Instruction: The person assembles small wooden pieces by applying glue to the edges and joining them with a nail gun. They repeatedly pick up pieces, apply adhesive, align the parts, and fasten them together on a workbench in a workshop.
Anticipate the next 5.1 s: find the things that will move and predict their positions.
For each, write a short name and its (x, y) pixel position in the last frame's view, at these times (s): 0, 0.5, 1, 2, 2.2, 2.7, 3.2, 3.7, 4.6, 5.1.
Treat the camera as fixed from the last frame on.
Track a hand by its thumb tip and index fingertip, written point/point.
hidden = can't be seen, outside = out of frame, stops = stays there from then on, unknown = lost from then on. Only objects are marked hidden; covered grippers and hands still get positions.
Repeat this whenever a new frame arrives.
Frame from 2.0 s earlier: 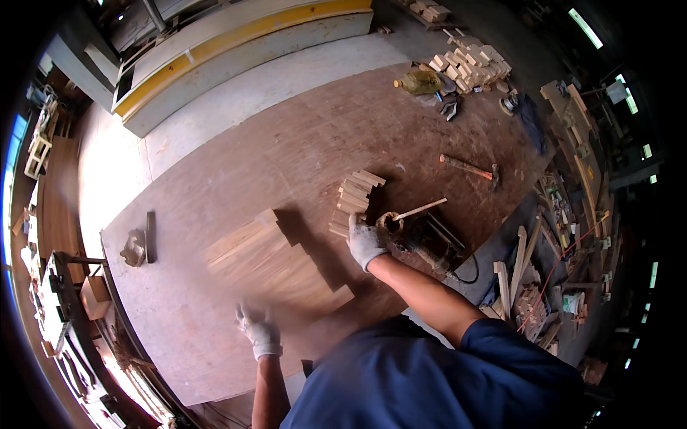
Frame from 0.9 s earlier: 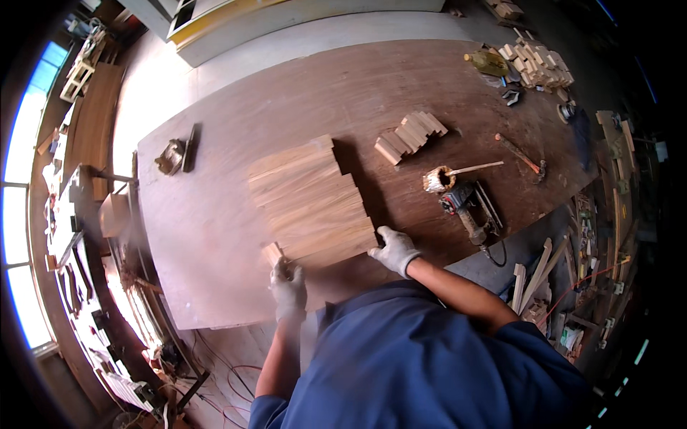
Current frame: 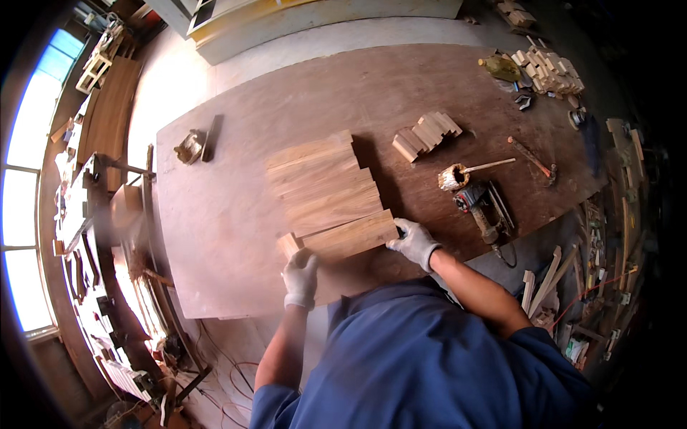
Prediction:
small wooden block: (289, 245) (282, 240) (346, 218) (412, 246) (406, 229) (418, 235) (405, 238) (419, 216) (420, 198) (422, 189)
long wooden slat: (348, 237) (362, 234) stops
pneumatic nail gun: (482, 211) (482, 211) (482, 211) (482, 211) (478, 209) (494, 200) (505, 195) stops
wooden-handled glue brush: (486, 165) (486, 165) (486, 165) (486, 165) (486, 165) (486, 165) (486, 165) (480, 170) (503, 178) (506, 185)
left hand: (315, 258)/(306, 249) (289, 246)/(279, 243) (339, 232)/(348, 215) (401, 237)/(419, 239) (398, 234)/(407, 229) (423, 247)/(420, 235) (407, 249)/(407, 234) (424, 232)/(422, 222) (411, 192)/(422, 195) (415, 187)/(422, 188)
right hand: (386, 243)/(389, 225) (403, 256)/(408, 243) (390, 233)/(391, 225) (448, 228)/(442, 231) (466, 225)/(477, 216) (483, 216)/(491, 205) (467, 226)/(476, 218) (465, 163)/(465, 168) (494, 172)/(489, 179) (510, 183)/(501, 184)

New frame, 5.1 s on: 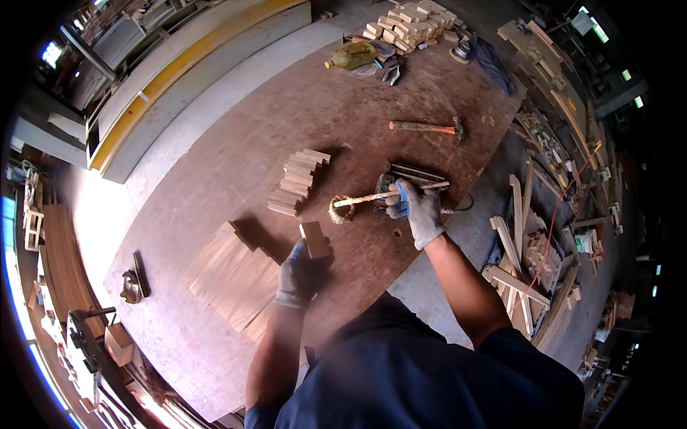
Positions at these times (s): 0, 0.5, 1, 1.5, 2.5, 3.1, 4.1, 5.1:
small wooden block: (315, 239) (326, 229) (330, 236) (328, 235) (324, 238) (320, 238) stops
wooden-handled glue brush: (389, 194) (390, 202) (386, 211) (386, 215) (389, 217) (384, 243) (378, 258) (390, 226)
left hand: (304, 243)/(317, 235) (328, 238)/(332, 228) (311, 236)/(335, 226) (318, 240)/(335, 230) (314, 245)/(330, 232) (304, 243)/(322, 231) (310, 244)/(319, 232) (299, 243)/(321, 232)
right hand: (400, 181)/(393, 187) (422, 186)/(408, 193) (410, 197)/(396, 200) (404, 203)/(392, 205) (405, 208)/(393, 207) (399, 234)/(388, 237) (389, 251)/(381, 249) (401, 221)/(391, 218)

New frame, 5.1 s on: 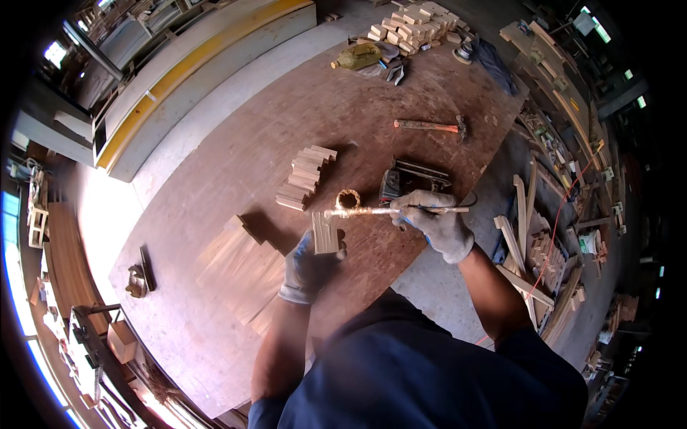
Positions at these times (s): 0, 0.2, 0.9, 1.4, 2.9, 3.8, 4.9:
small wooden block: (324, 232) (322, 231) (317, 228) (318, 228) (322, 230) (318, 228) (244, 341)
long wooden slat: (264, 315) (264, 315) (264, 315) (264, 315) (264, 315) (264, 315) (289, 303)
wooden-handled glue brush: (396, 211) (395, 218) (393, 237) (394, 230) (398, 200) (395, 211) (369, 188)
left hand: (307, 234)/(328, 225) (304, 234)/(326, 223) (300, 233)/(320, 221) (302, 233)/(322, 220) (305, 233)/(325, 222) (301, 231)/(323, 220) (243, 348)/(247, 339)
right hand: (406, 211)/(397, 209) (406, 216)/(397, 214) (406, 244)/(395, 238) (405, 234)/(396, 231) (409, 202)/(398, 197) (416, 199)/(405, 199) (329, 292)/(327, 274)

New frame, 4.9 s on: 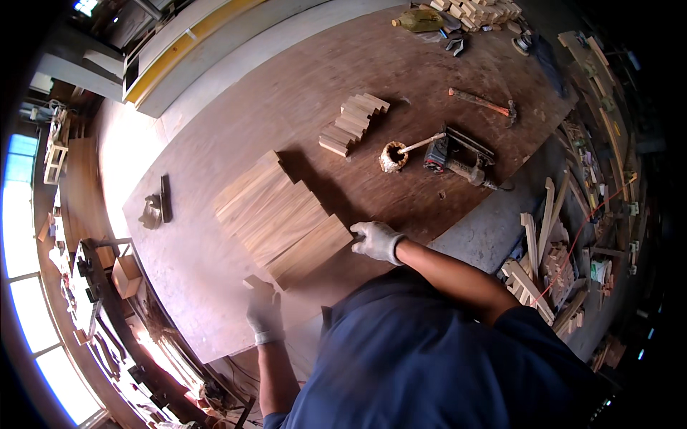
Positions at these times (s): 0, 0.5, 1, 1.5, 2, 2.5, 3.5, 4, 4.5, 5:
long wooden slat: (310, 252) (308, 257) (306, 216) (312, 211) (313, 210) (313, 210) (314, 209) (308, 218) stops
pneumatic nail gun: (457, 159) (457, 159) (457, 159) (457, 159) (457, 159) (457, 159) (452, 159) (448, 206) (388, 238) (385, 234)
left hand: (253, 292)/(258, 284) (266, 284)/(260, 278) (285, 231)/(271, 209) (319, 229)/(331, 206) (320, 230)/(331, 208) (321, 230)/(332, 207) (326, 235)/(332, 218) stops
right hand: (355, 247)/(355, 228) (362, 254)/(361, 238) (374, 238)/(374, 224) (390, 242)/(391, 227) (389, 241)/(391, 228) (389, 240)/(391, 228) (451, 170)/(451, 150) (448, 216)/(448, 210) (390, 258)/(387, 246) (385, 251)/(384, 243)

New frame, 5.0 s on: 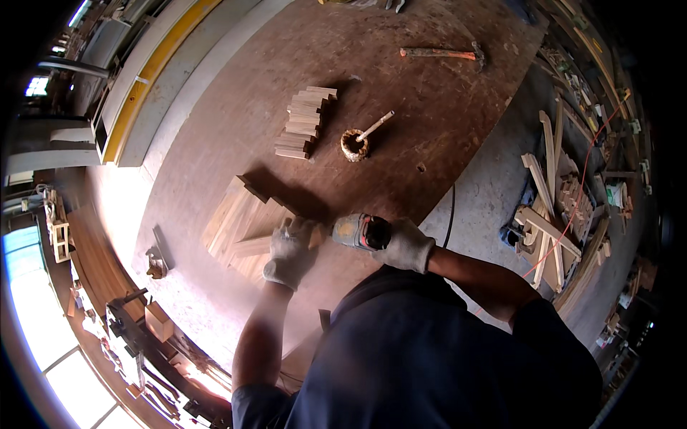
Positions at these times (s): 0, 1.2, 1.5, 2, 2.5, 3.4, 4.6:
long wooden slat: (275, 242) (277, 248) (277, 248) (276, 248) (279, 248) (287, 235) (293, 232)
pneumatic nail gun: (364, 233) (366, 254) (367, 254) (368, 252) (383, 240) (266, 218) (251, 242)
left hand: (314, 245)/(314, 223) (317, 253)/(320, 229) (316, 253)/(320, 230) (317, 253)/(321, 229) (313, 254)/(318, 229) (339, 219)/(338, 211) (352, 214)/(344, 191)
right hand: (371, 247)/(369, 238) (370, 264)/(367, 250) (371, 265)/(368, 250) (374, 265)/(371, 249) (389, 255)/(386, 239) (287, 229)/(289, 208) (270, 245)/(282, 231)

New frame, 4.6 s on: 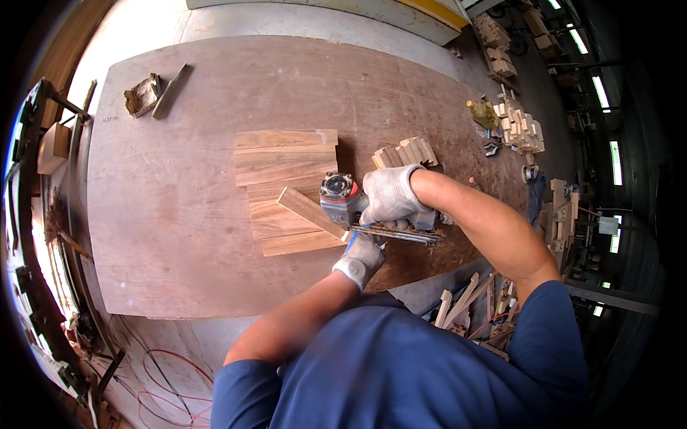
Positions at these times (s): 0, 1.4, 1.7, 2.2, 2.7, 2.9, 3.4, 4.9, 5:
long wooden slat: (313, 213) (314, 214) (315, 214) (314, 214) (314, 214) (314, 215) (319, 217) (323, 222) (324, 223)
pneumatic nail gun: (367, 207) (367, 206) (365, 207) (367, 208) (368, 208) (369, 209) (418, 248) (446, 246) (446, 246)
left hand: (380, 243)/(392, 226) (380, 241)/(388, 224) (381, 237)/(390, 225) (378, 242)/(386, 228) (377, 240)/(388, 225) (378, 238)/(387, 225) (352, 238)/(361, 228) (328, 234)/(343, 209) (321, 230)/(334, 211)
right hand: (367, 222)/(388, 222) (366, 219)/(387, 221) (366, 220)/(388, 223) (369, 221)/(390, 222) (369, 221)/(390, 222) (369, 221)/(390, 221) (420, 272)/(433, 265) (388, 282)/(399, 265) (386, 284)/(397, 265)

